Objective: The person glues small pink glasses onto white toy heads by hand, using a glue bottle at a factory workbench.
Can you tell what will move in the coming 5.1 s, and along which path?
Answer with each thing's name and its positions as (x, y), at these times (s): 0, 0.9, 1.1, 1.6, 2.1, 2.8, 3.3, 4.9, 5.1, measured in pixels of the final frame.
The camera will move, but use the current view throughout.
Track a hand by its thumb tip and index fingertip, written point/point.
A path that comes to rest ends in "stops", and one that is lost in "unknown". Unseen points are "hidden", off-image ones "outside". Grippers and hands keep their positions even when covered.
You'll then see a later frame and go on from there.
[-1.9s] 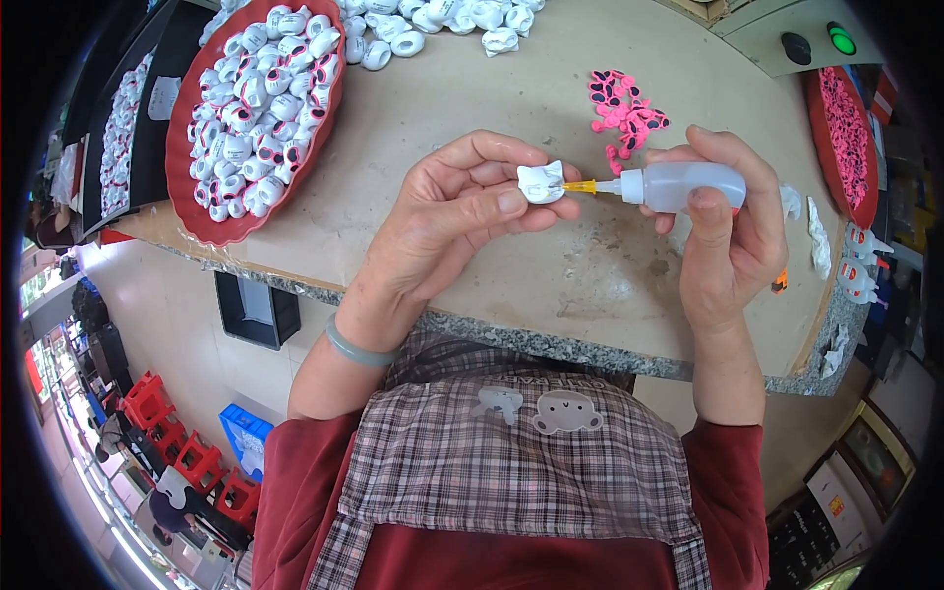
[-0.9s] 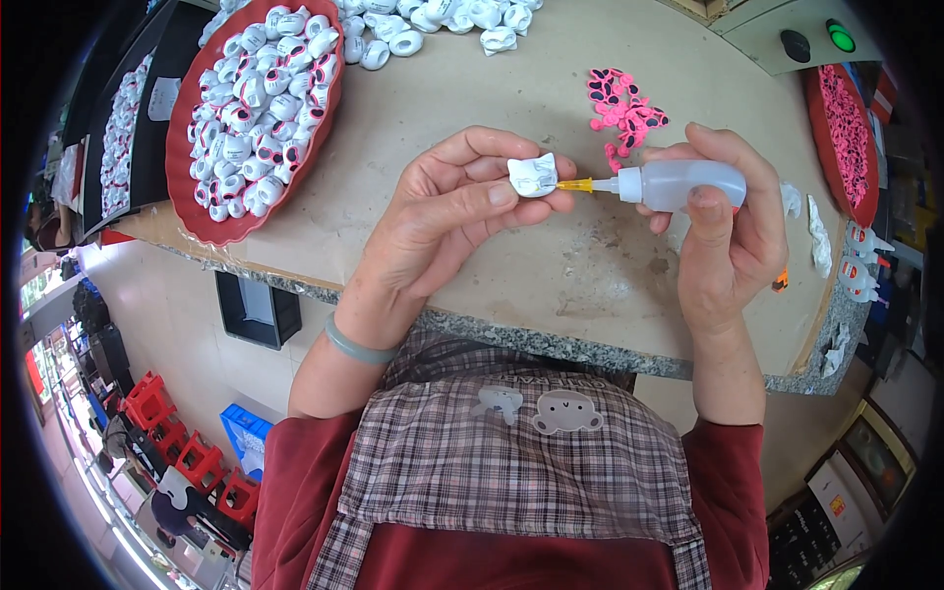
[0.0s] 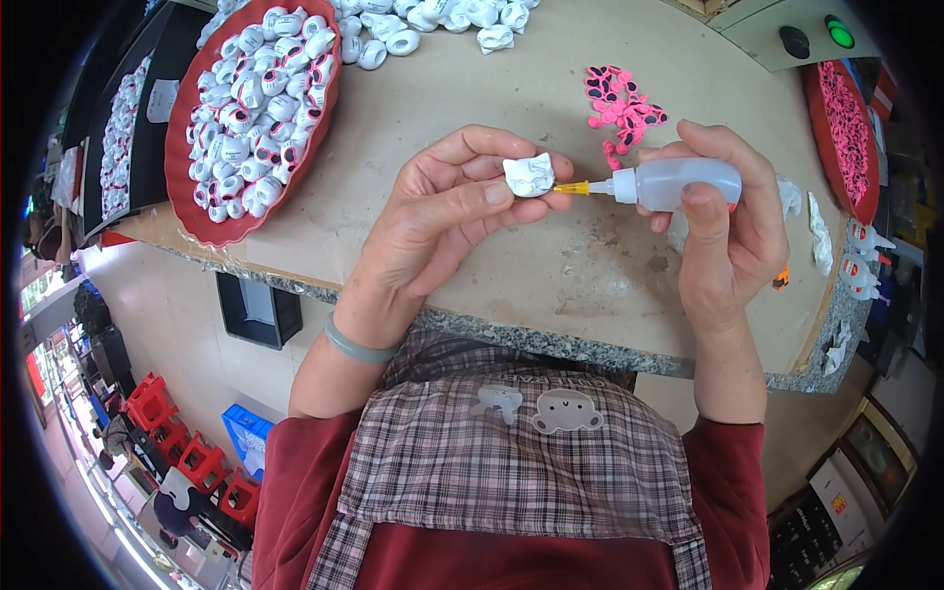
glue bottle with yellow nozzle: (671, 184) (680, 164) (654, 177) (646, 179) (642, 193) (679, 183) (646, 206) (615, 217) (615, 218)
white toy head: (527, 175) (519, 169) (514, 165) (499, 154) (468, 133) (549, 186) (561, 199) (542, 213) (541, 214)
small pink toy glasses: hidden hidden hidden hidden hidden (597, 194) (571, 213) (545, 225) (545, 227)
right hand: (704, 185)/(687, 124) (640, 160)/(658, 143) (624, 181)/(635, 156) (623, 184)/(633, 163) (633, 190)/(635, 169) (619, 194)/(620, 186) (591, 212)/(609, 208) (559, 222)/(595, 198) (559, 225)/(596, 201)

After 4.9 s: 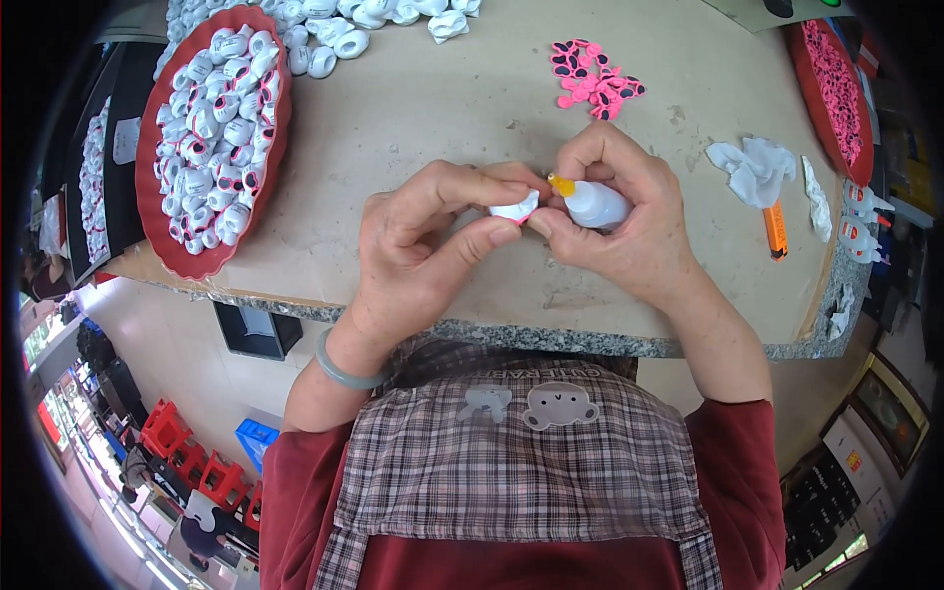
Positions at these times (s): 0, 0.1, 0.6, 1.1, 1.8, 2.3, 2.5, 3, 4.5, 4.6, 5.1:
glue bottle with yellow nozzle: (594, 204) (595, 204) (594, 200) (610, 204) (588, 190) (583, 191) (583, 190) (595, 174) (606, 159) (606, 158) (618, 161)
white toy head: (513, 208) (513, 209) (511, 207) (502, 202) (513, 186) (511, 188) (510, 187) (516, 175) hidden hidden hidden
white toy head: (432, 4) (432, 4) (432, 4) (432, 4) (432, 4) (432, 4) (432, 4) (432, 4) (432, 4) (432, 4) (461, 65)
small pink toy glasses: (518, 221) (519, 223) (519, 222) (502, 215) (518, 202) (515, 202) (514, 202) (516, 190) hidden hidden hidden
left hand: (512, 223)/(516, 195) (512, 225)/(516, 197) (509, 227)/(513, 198) (478, 215)/(495, 173) (515, 214)/(514, 167) (516, 212)/(512, 173) unknown
right hand: (534, 215)/(571, 185) (535, 217)/(572, 188) (532, 213)/(574, 183) (540, 219)/(570, 179) (534, 199)/(545, 157) (531, 197)/(543, 162) (531, 197)/(543, 158) (541, 178)/(549, 139) (551, 168)/(553, 154) (552, 168)/(553, 154) (562, 170)/(564, 156)

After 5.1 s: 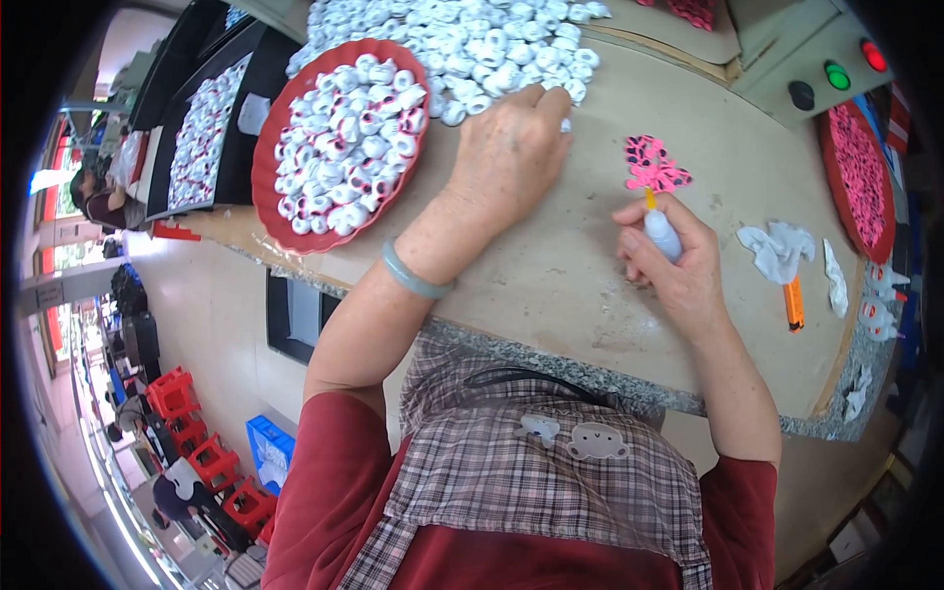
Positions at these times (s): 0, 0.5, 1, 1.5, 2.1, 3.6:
glue bottle with yellow nozzle: (662, 233) (682, 211) (698, 212) (686, 237) (680, 237) (677, 236)
white toy head: (561, 143) (580, 217) (576, 220) (579, 227) stops
left hand: (563, 129)/(557, 111) (564, 216)/(586, 193) (555, 220)/(579, 196) (564, 233)/(585, 201) stops
right hand: (622, 235)/(624, 226) (680, 210)/(676, 182) (683, 217)/(702, 171) (692, 238)/(700, 192) (690, 241)/(690, 191) (675, 240)/(686, 197)

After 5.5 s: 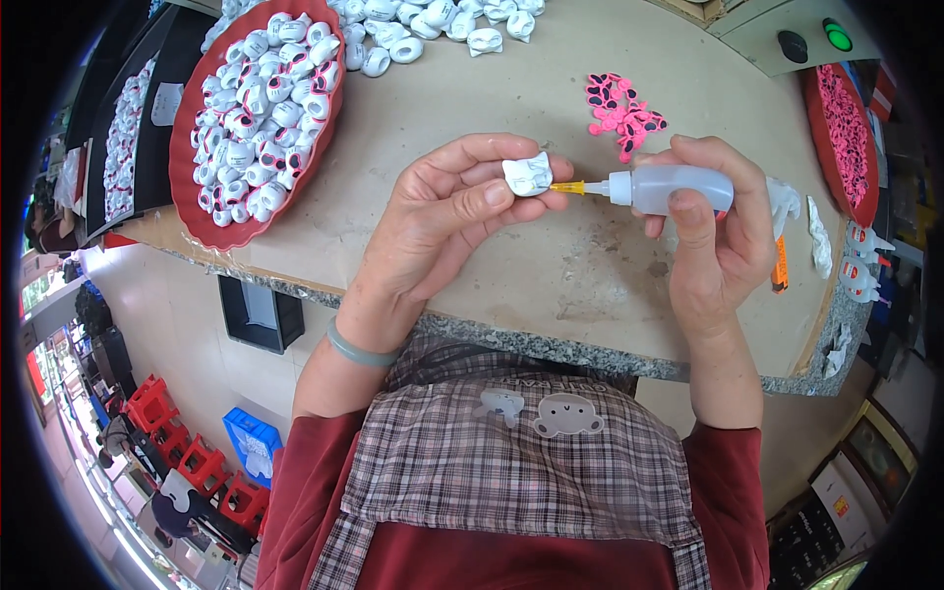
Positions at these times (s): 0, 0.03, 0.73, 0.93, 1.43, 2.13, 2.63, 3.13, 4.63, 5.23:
glue bottle with yellow nozzle: (668, 189) (669, 189) (674, 188) (697, 167) (707, 154) (664, 157) (666, 156) (678, 180) (646, 200) (623, 210)
white toy head: (527, 174) (527, 174) (526, 175) (528, 174) (520, 174) hidden hidden (550, 188) (563, 199) (544, 200)
small pink toy glasses: hidden hidden hidden hidden hidden hidden hidden (593, 187) (569, 211) (550, 215)
right hand: (674, 190)/(681, 142) (674, 190)/(680, 141) (676, 185)/(683, 141) (693, 169)/(703, 127) (661, 147)/(669, 135) (650, 153)/(639, 132) (643, 148)/(645, 130) (610, 192)/(638, 172) (589, 211)/(621, 196) (562, 213)/(607, 195)

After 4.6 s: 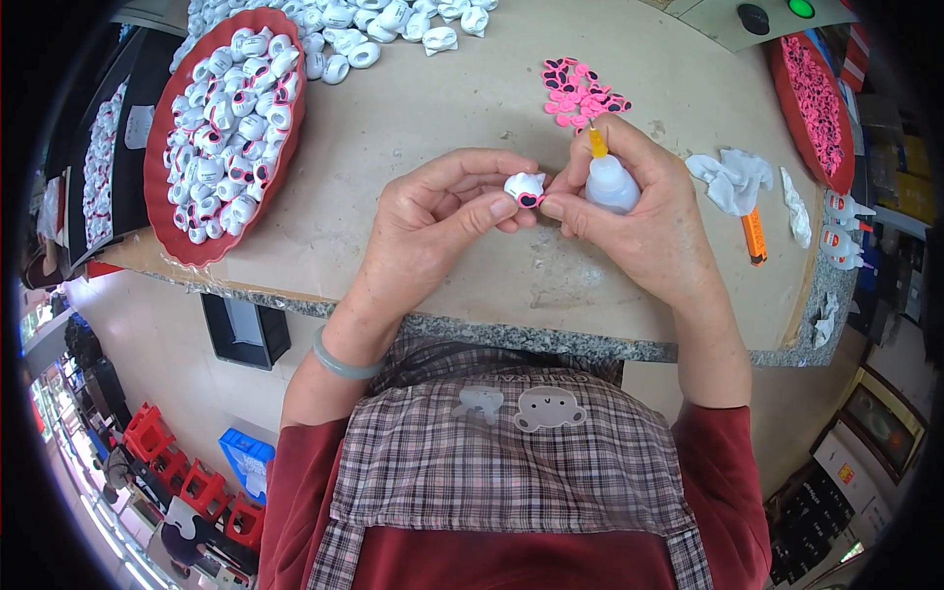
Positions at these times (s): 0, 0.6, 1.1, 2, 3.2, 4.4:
glue bottle with yellow nozzle: (609, 181) (586, 193) (578, 178) (563, 187) (564, 180) (596, 164)
white toy head: (524, 187) (505, 190) (496, 174) (497, 175) (490, 170) hidden
small pink toy glasses: (531, 199) (512, 204) hidden hidden (501, 184) hidden
left hand: (515, 201)/(529, 166) (508, 205)/(510, 171) (494, 189)/(496, 157) (494, 191)/(500, 155) (488, 186)/(494, 146) (428, 66)/(446, 28)
right hand: (552, 197)/(582, 179) (525, 201)/(568, 180) (516, 187)/(555, 161) (521, 190)/(535, 169) (523, 179)/(534, 163) (536, 170)/(535, 152)

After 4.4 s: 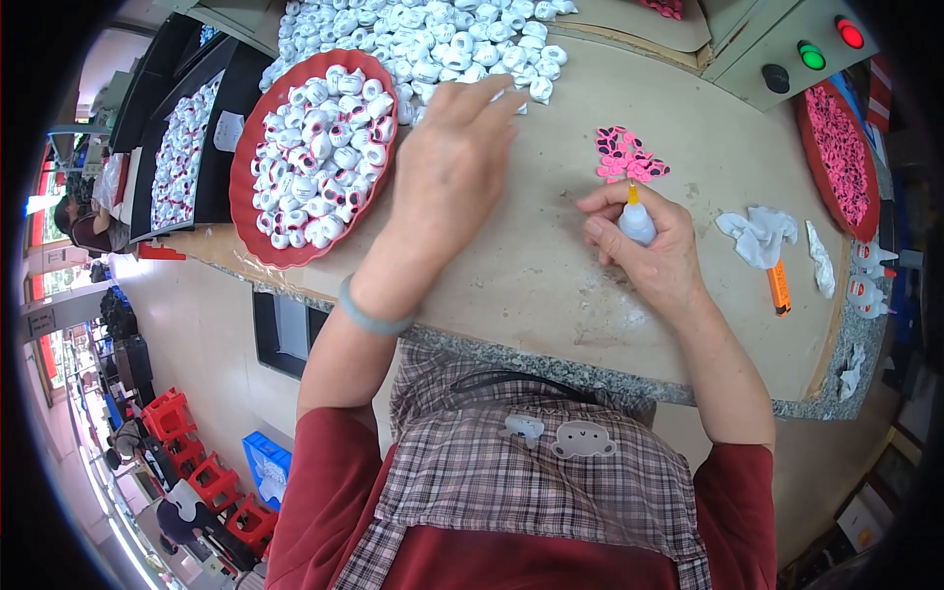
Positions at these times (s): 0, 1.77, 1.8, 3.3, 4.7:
glue bottle with yellow nozzle: (636, 221) (667, 220) (667, 221) (662, 225) hidden
white toy head: (513, 102) (554, 223) (554, 223) (554, 222) hidden
left hand: (503, 129)/(519, 98) (538, 224)/(560, 200) stops
right hand: (587, 225)/(587, 209) (670, 219)/(677, 158) (669, 224)/(674, 160) (661, 225)/(673, 166) unknown

